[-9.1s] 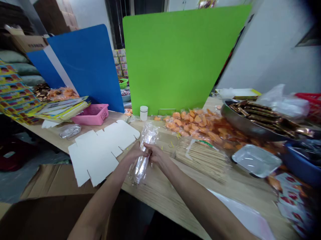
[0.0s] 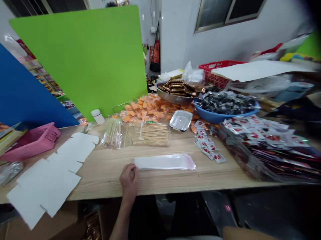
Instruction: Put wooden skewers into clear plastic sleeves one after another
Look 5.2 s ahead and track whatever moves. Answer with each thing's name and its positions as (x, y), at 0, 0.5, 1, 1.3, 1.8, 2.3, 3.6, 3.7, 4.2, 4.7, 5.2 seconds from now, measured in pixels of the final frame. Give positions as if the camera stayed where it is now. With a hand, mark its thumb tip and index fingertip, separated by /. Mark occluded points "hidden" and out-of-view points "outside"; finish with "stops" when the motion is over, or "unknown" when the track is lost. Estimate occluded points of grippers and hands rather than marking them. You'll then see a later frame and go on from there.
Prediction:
few wooden skewers: hidden hidden hidden hidden (157, 139) (188, 172) (169, 163) (162, 162) (171, 156) hidden hidden
clear plastic sleeve: hidden hidden hidden hidden hidden hidden (161, 164) (160, 165) (170, 158) hidden hidden
left hand: (136, 168)/(137, 168) (135, 169)/(137, 169) (135, 169)/(137, 170) (135, 170)/(137, 170) (136, 169)/(137, 169) (182, 164)/(183, 167) (171, 171)/(170, 171) (151, 164)/(150, 164) (144, 162)/(146, 164) (180, 170)/(177, 178) (183, 176)/(183, 188)

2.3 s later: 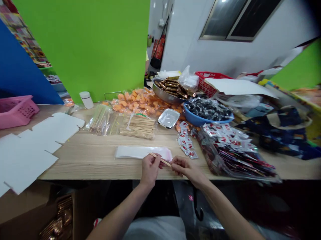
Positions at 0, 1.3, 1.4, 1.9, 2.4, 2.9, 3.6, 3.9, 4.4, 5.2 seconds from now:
few wooden skewers: (165, 162) (149, 154) (144, 152) (153, 147) hidden hidden (132, 202) (135, 208) (142, 215) (130, 202)
clear plastic sleeve: hidden (143, 154) (142, 154) (152, 150) hidden hidden (137, 200) (141, 206) (156, 209) (133, 201)
left hand: (161, 155)/(162, 158) (150, 160)/(150, 160) (134, 153)/(132, 153) (128, 151)/(128, 153) (159, 159)/(154, 166) (160, 164)/(158, 174) (157, 167)/(162, 164) (160, 178)/(168, 173) (166, 191)/(172, 191) (147, 169)/(150, 166)
right hand: (170, 165)/(172, 168) (159, 152)/(160, 156) (159, 152)/(160, 156) (170, 150)/(173, 154) (161, 156)/(161, 159) (155, 159)/(149, 149) (160, 162)/(159, 163) (164, 169)/(160, 172) (179, 174)/(175, 176) (174, 197)/(172, 194)

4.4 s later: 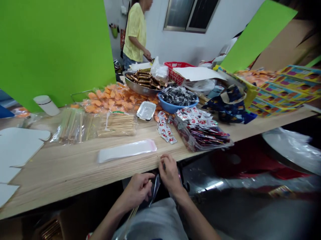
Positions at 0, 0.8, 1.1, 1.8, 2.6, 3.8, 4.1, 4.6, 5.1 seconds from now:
few wooden skewers: (132, 215) (117, 208) (119, 201) (110, 195) (114, 203) (54, 183) (53, 182) (50, 180) (50, 180)
clear plastic sleeve: (145, 203) (120, 206) (122, 199) (111, 193) (118, 199) (60, 181) (57, 181) (53, 181) (53, 181)
few wooden skewers: hidden hidden hidden hidden hidden hidden hidden (122, 128) (157, 144)
left hand: (152, 183)/(158, 180) (131, 168)/(134, 164) (132, 163)/(135, 160) (118, 151)/(121, 149) (117, 160)/(119, 158) (74, 152)/(72, 149) (70, 153)/(71, 149) (119, 151)/(122, 152) (154, 167)/(153, 152)
right hand: (162, 162)/(160, 165) (163, 183)/(161, 182) (156, 179)/(152, 179) (165, 182)/(165, 184) (125, 157)/(124, 159) (124, 130)/(122, 131) (124, 129)/(123, 130) (134, 126)/(133, 129) (165, 145)/(172, 149)

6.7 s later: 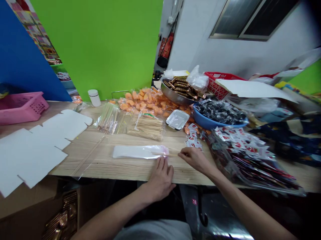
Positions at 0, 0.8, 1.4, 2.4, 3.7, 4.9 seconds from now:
few wooden skewers: (167, 155) (142, 151) (158, 145) hidden (134, 214) (134, 197)
clear plastic sleeve: (140, 152) (139, 153) (156, 148) (157, 165) (146, 205) (138, 197)
left hand: (176, 186)/(172, 166) (125, 153)/(125, 155) (123, 151)/(125, 153) (162, 163)/(158, 172) (166, 182)/(173, 178) (145, 158)/(146, 155)
right hand: (179, 154)/(182, 160) (156, 151)/(158, 155) (174, 147)/(178, 152) (167, 153)/(163, 146) (185, 173)/(182, 176) (148, 158)/(148, 154)

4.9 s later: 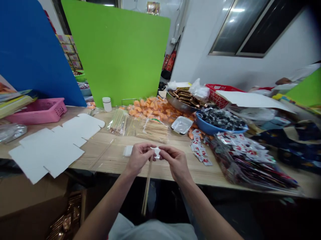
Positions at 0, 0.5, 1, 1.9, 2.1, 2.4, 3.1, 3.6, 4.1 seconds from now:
few wooden skewers: (147, 185) (151, 190) (142, 180) (104, 156) stops
clear plastic sleeve: (151, 185) (155, 187) (147, 179) (104, 156) stops
few wooden skewers: hidden hidden hidden hidden (155, 130) (166, 146) (182, 153) (157, 149) (154, 150)
left hand: (157, 151)/(158, 149) (151, 153)/(152, 152) (149, 152)/(148, 148) (136, 142)/(137, 141) (151, 140)/(152, 143) (162, 137)/(163, 142) (183, 176)/(179, 164) (184, 178)/(177, 165) (137, 151)/(136, 153)
right hand: (160, 151)/(159, 149) (159, 153)/(157, 154) (152, 153)/(152, 152) (160, 132)/(157, 133) (166, 134)/(165, 136) (173, 150)/(175, 153) (193, 153)/(198, 156) (172, 150)/(171, 150) (168, 151)/(168, 155)

